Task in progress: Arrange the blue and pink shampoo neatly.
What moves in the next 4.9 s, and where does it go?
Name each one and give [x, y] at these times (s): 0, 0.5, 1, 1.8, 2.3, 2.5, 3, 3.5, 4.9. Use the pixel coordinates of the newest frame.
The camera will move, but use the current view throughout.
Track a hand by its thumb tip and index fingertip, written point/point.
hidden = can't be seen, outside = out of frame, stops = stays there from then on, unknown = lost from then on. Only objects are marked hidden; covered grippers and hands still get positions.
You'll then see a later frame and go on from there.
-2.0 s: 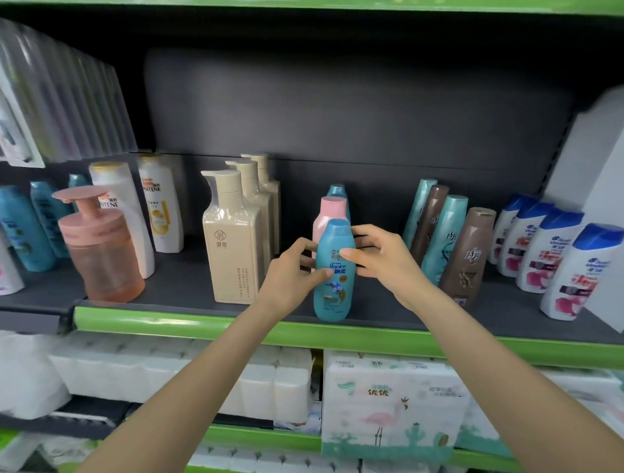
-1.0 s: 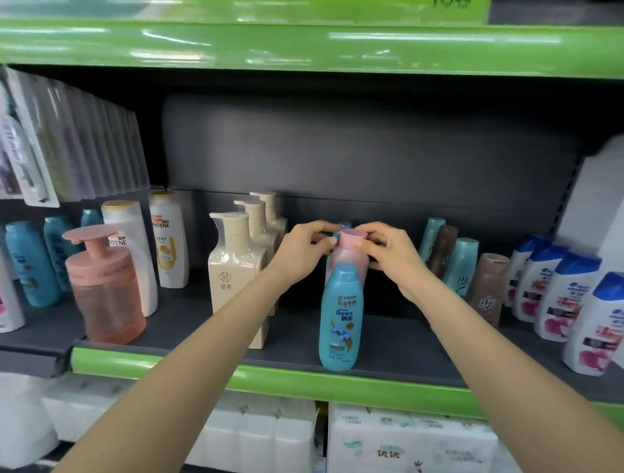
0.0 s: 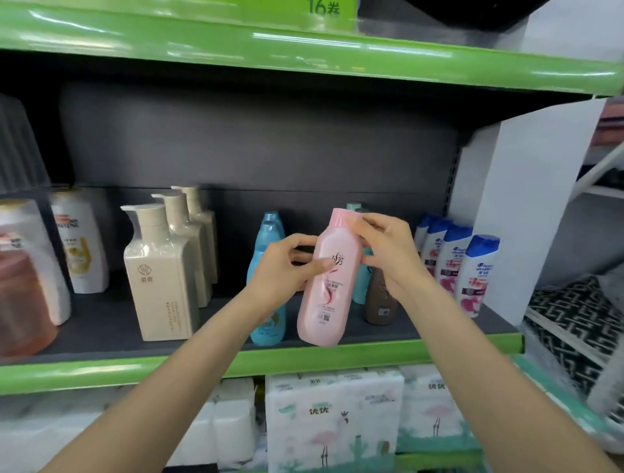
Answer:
pink shampoo bottle: [331, 280] [324, 299] [337, 274] [323, 274] [327, 262] [330, 252] [287, 246] [265, 238] [266, 235]
blue shampoo bottle: [270, 234] [270, 234] [270, 234] [270, 234] [270, 234] [270, 234] [270, 234] [270, 234] [298, 240]
left hand: [332, 263]/[327, 245] [321, 276]/[316, 256] [344, 327]/[317, 253] [293, 283]/[306, 273] [323, 303]/[315, 254] [323, 306]/[319, 256] [267, 268]/[267, 242] [265, 269]/[266, 244] [259, 210]/[263, 204]
right hand: [351, 219]/[347, 215] [333, 284]/[330, 278] [347, 262]/[339, 263] [351, 247]/[340, 250] [337, 233]/[333, 245] [335, 235]/[333, 234] [289, 242]/[288, 223] [273, 256]/[271, 239] [299, 209]/[299, 206]

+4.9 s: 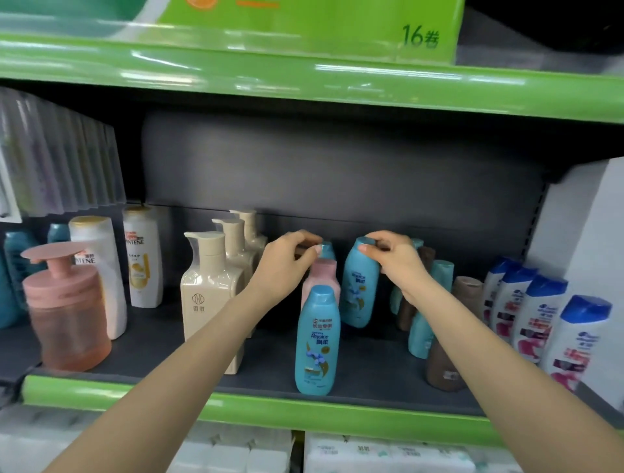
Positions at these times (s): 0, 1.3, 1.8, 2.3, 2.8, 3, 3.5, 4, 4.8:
blue shampoo bottle: [359, 283] [385, 294] [383, 292] [389, 289] [388, 278] [389, 269] [375, 265] [335, 266] [325, 257]
left hand: [318, 246]/[322, 238] [368, 311]/[375, 290] [374, 317]/[369, 272] [375, 317]/[376, 292] [375, 307]/[371, 269] [351, 277]/[352, 257] [312, 257]/[320, 253] [297, 267]/[320, 259] [297, 265]/[321, 259]
right hand: [359, 246]/[358, 242] [415, 254]/[397, 250] [408, 251]/[391, 252] [408, 252]/[392, 246] [395, 254]/[392, 237] [392, 248]/[399, 228] [368, 251]/[381, 235] [329, 269]/[336, 251] [325, 273]/[321, 258]

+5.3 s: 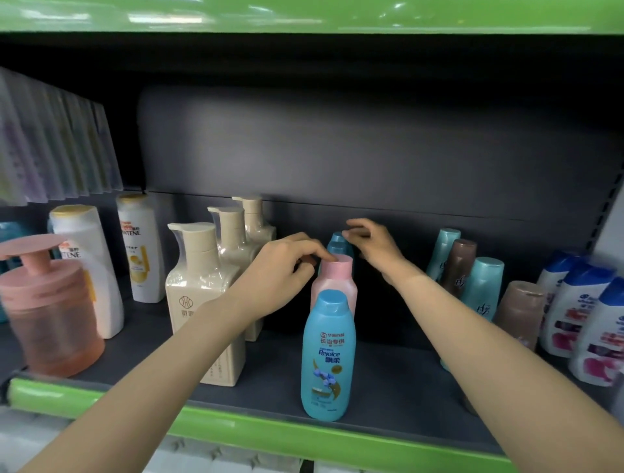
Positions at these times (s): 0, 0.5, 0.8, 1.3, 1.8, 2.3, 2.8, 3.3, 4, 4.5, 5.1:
blue shampoo bottle: [339, 236] [357, 262] [381, 279] [506, 349] [515, 398] [444, 355] [436, 375] [462, 362] [464, 294] [385, 266] [357, 267]
left hand: [302, 264]/[333, 258] [308, 263]/[335, 257] [343, 245]/[353, 233] [502, 334]/[453, 256] [501, 395]/[460, 276] [412, 370]/[408, 329] [400, 364]/[408, 344] [424, 397]/[402, 318] [373, 284]/[377, 254] [343, 254]/[339, 234] [337, 252]/[347, 250]
right hand: [342, 234]/[343, 224] [352, 243]/[352, 235] [375, 237]/[377, 228] [471, 224]/[467, 232] [494, 267]/[468, 260] [487, 259]/[456, 256] [453, 274]/[433, 284] [483, 284]/[452, 275] [459, 252]/[483, 208] [378, 245]/[392, 231] [351, 259]/[351, 241]

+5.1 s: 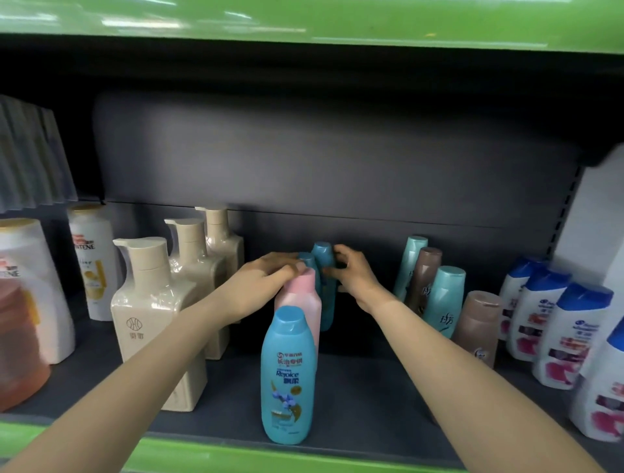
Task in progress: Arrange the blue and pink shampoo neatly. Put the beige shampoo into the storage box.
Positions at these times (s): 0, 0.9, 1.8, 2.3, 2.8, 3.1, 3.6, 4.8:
blue shampoo bottle: [325, 278] [307, 251] stops
beige pump bottle: [156, 327] [156, 327] [156, 327] [156, 327] [154, 342] [153, 337] [126, 346] [113, 345]
left hand: [300, 265]/[311, 262] [301, 266]/[311, 261] [239, 243]/[248, 233] [128, 296]/[115, 263] [124, 352]/[131, 296] [112, 373]/[131, 323] [69, 352]/[97, 363] [51, 413]/[63, 327]
right hand: [319, 269]/[320, 251] [305, 265]/[301, 249] [287, 225]/[278, 217] [155, 289]/[176, 256] [135, 319]/[165, 284] [134, 312]/[172, 281] [118, 319]/[150, 295] [78, 320]/[120, 315]

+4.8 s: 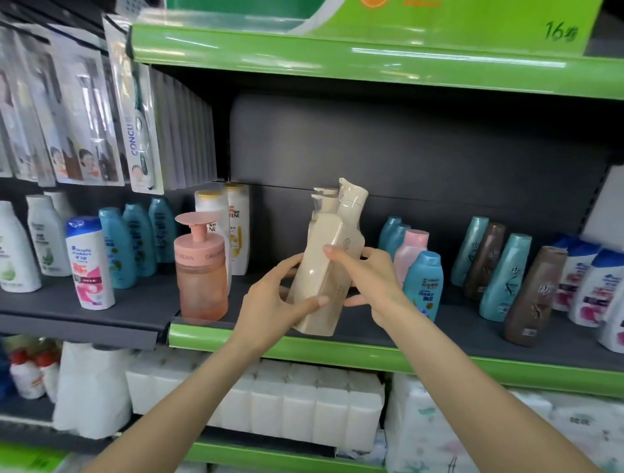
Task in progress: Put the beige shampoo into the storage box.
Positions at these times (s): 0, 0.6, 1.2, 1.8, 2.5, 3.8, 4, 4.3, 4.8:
beige pump bottle: [327, 268] [330, 260] [320, 262] [316, 254] [325, 259] [321, 265] [323, 271] [323, 271] [323, 264]
left hand: [328, 294]/[311, 252] [330, 287]/[310, 254] [309, 275]/[312, 260] [313, 289]/[296, 236] [338, 279]/[306, 225] [314, 281]/[309, 248] [317, 287]/[313, 253] [316, 287]/[311, 254] [317, 224]/[299, 189]
right hand: [325, 247]/[336, 248] [323, 246]/[330, 245] [330, 249]/[331, 233] [330, 259]/[344, 216] [340, 242]/[331, 244] [328, 266]/[334, 248] [331, 272]/[336, 254] [329, 271]/[335, 253] [351, 215]/[348, 217]

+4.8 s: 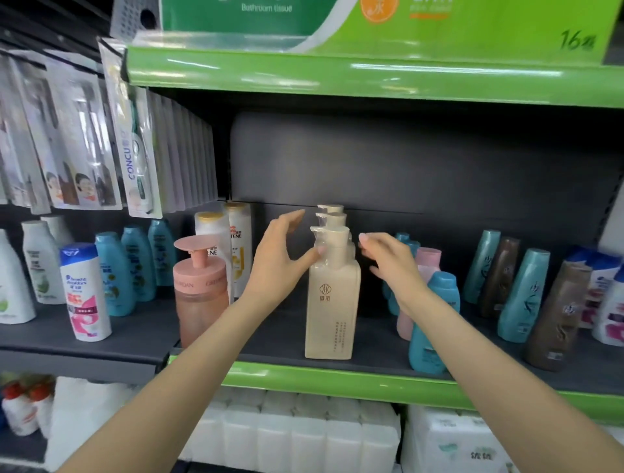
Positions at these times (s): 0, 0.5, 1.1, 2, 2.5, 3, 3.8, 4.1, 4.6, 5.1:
beige pump bottle: [333, 221] [334, 219] [363, 270] [395, 301] [393, 382] [392, 405] [386, 404] [309, 424] [167, 455] [218, 437]
left hand: [323, 247]/[304, 210] [334, 237]/[340, 225] [334, 239]/[339, 224] [333, 237]/[337, 222] [353, 293]/[358, 280] [381, 372]/[364, 342] [382, 372]/[335, 329] [328, 383]/[302, 317] [241, 435]/[254, 347] [270, 420]/[269, 334]
right hand: [359, 235]/[355, 237] [332, 228]/[333, 212] [348, 223]/[359, 213] [381, 213]/[393, 210] [391, 249]/[393, 248] [390, 308]/[384, 291] [371, 337]/[382, 332] [309, 332]/[336, 328] [282, 330]/[287, 325] [273, 348]/[304, 319]

